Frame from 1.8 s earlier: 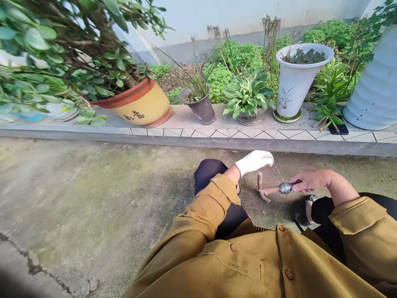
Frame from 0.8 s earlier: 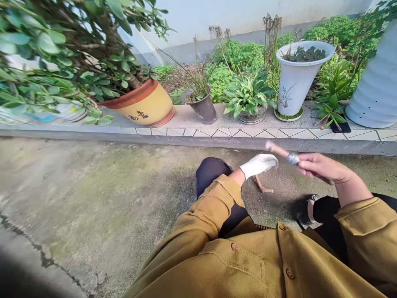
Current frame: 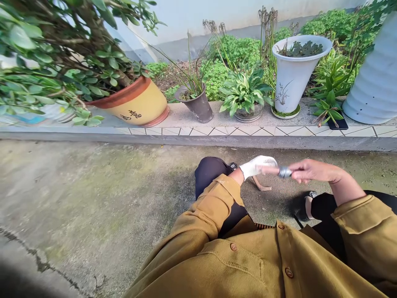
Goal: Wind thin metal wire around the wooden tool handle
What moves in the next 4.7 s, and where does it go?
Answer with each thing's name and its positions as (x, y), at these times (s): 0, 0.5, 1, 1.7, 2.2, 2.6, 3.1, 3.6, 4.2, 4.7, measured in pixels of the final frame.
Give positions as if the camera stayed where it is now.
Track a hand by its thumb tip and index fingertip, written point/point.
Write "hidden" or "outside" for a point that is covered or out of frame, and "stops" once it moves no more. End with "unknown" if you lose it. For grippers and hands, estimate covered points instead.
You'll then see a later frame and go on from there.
straight wooden stick with wire coil: (290, 173) (298, 160) (307, 151) (288, 190) (301, 167) (287, 187) (298, 168) (298, 160) (290, 187) (311, 149)
bent wooden tool handle: (259, 185) (259, 185) (259, 185) (256, 183) (255, 190) (258, 190) (260, 190) (261, 186) (267, 179) (262, 179)
left hand: (278, 168)/(275, 171) (278, 175)/(275, 179) (275, 167)/(274, 172) (274, 165)/(273, 168) (280, 178)/(278, 182) (274, 166)/(273, 169) (280, 173)/(278, 178) (277, 165)/(277, 169) (275, 166)/(275, 170) (281, 174)/(280, 178)
right hand: (291, 179)/(289, 182) (297, 163)/(298, 163) (304, 151)/(304, 157) (291, 195)/(296, 197) (296, 167)/(299, 168) (289, 192)/(291, 193) (295, 169)/(297, 171) (297, 163)/(297, 168) (292, 193)/(297, 193) (305, 145)/(303, 150)

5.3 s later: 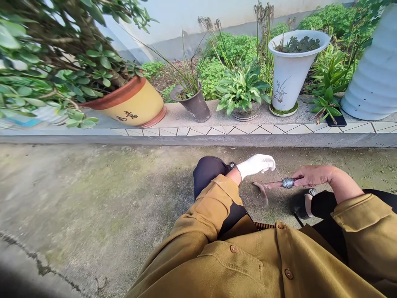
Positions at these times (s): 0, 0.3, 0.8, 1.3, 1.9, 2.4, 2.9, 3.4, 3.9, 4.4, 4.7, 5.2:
straight wooden stick with wire coil: (293, 182) (291, 182) (296, 159) (300, 156) (296, 178) (318, 143) (290, 180) (299, 153) (294, 160) (298, 175) (292, 167) (299, 172)
bent wooden tool handle: (262, 190) (259, 192) (265, 182) (262, 175) (268, 178) (262, 180) (250, 180) (269, 180) (264, 180) (263, 176) stops
left hand: (276, 167)/(274, 171) (276, 169)/(275, 172) (279, 174)/(277, 178) (275, 160)/(274, 163) (278, 175)/(276, 178) (278, 168)/(277, 173) (271, 158)/(270, 161) (281, 173)/(280, 178) (276, 164)/(276, 168) (278, 171)/(276, 175) (276, 164)/(275, 168) (279, 176)/(277, 180)
right hand: (295, 188)/(300, 190) (293, 186)/(294, 189) (294, 161)/(295, 162) (298, 158)/(296, 164) (291, 180)/(294, 183) (311, 138)/(309, 144) (289, 186)/(292, 188) (294, 155)/(296, 158) (293, 164)/(292, 169) (292, 178)/(295, 181) (293, 171)/(291, 175) (294, 175)/(297, 177)

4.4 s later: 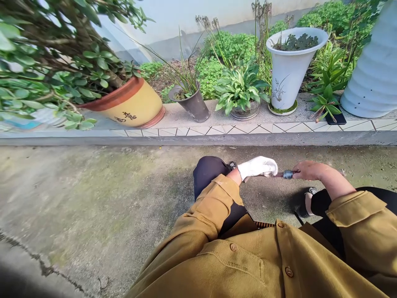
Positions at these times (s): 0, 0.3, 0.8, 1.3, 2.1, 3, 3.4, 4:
straight wooden stick with wire coil: (297, 174) (291, 166) (298, 171) (302, 151) (292, 165) (293, 153) (297, 166) (295, 150)
bent wooden tool handle: (262, 175) (260, 175) (261, 175) (261, 175) (255, 177) (253, 180) (266, 183) (259, 179)
right hand: (291, 178)/(295, 180) (292, 170)/(290, 174) (293, 174)/(296, 176) (297, 151)/(297, 158) (291, 169)/(291, 173) (290, 154)/(292, 160) (291, 168)/(293, 170) (290, 151)/(290, 156)

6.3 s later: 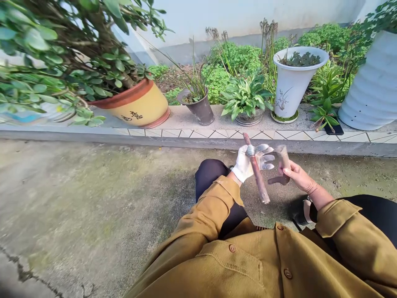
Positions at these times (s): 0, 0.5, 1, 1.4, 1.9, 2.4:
straight wooden stick with wire coil: (256, 168) (260, 179) (266, 215) stops
bent wooden tool handle: (283, 166) (286, 176) (271, 175) (268, 171) stops
left hand: (249, 144)/(264, 148) (266, 166)/(264, 159) (247, 150)/(253, 151) (258, 155)/(262, 157) (258, 154)/(261, 155) (268, 162)/(275, 160)
right hand: (282, 169)/(280, 169) (277, 175)/(277, 173) (274, 179)/(271, 180) (268, 176)/(270, 178) (272, 177)/(271, 176) (272, 177)/(270, 166)

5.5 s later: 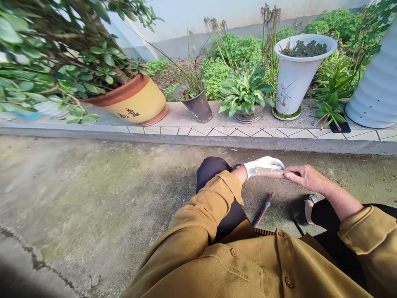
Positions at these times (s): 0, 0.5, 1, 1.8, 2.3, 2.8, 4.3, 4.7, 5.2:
bent wooden tool handle: (280, 174) (297, 174) (302, 158) (289, 180) (301, 176) (299, 166) (287, 196) (305, 158) (292, 173)
left hand: (284, 172)/(285, 173) (275, 166)/(279, 166) (284, 171)/(284, 177) (281, 170)/(278, 174) (283, 178)/(279, 182) (282, 167)/(281, 174) (274, 166)/(272, 170) (283, 178)/(281, 181) (274, 168)/(272, 173)
right hand: (285, 175)/(285, 179) (293, 176)/(297, 177) (302, 158)/(302, 167) (290, 183)/(293, 189) (292, 176)/(299, 179) (296, 164)/(294, 174) (285, 195)/(290, 199) (298, 153)/(299, 159) (292, 175)/(290, 181)

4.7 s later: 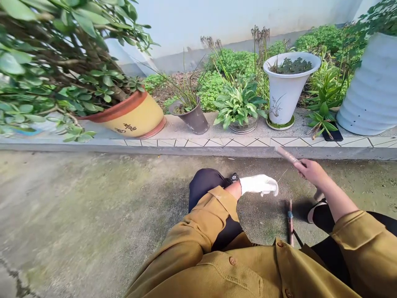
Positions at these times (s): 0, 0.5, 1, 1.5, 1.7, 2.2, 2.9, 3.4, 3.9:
bent wooden tool handle: (301, 167) (286, 185) (290, 183) (288, 172) (291, 170) (283, 191) (282, 197) (292, 169) (281, 196)
left hand: (279, 190)/(276, 193) (269, 180)/(267, 185) (269, 187)/(269, 190) (271, 181)/(269, 185) (276, 186)/(275, 189) (275, 188)/(272, 191) (269, 186)/(266, 191) (276, 185)/(276, 186) (272, 190)/(269, 193)
right hand: (293, 163)/(295, 168) (286, 188)/(286, 193) (284, 182)/(287, 185) (284, 171)/(287, 178) (283, 169)/(286, 174) (284, 193)/(285, 197) (277, 202)/(285, 204) (286, 163)/(288, 171) (275, 200)/(283, 203)

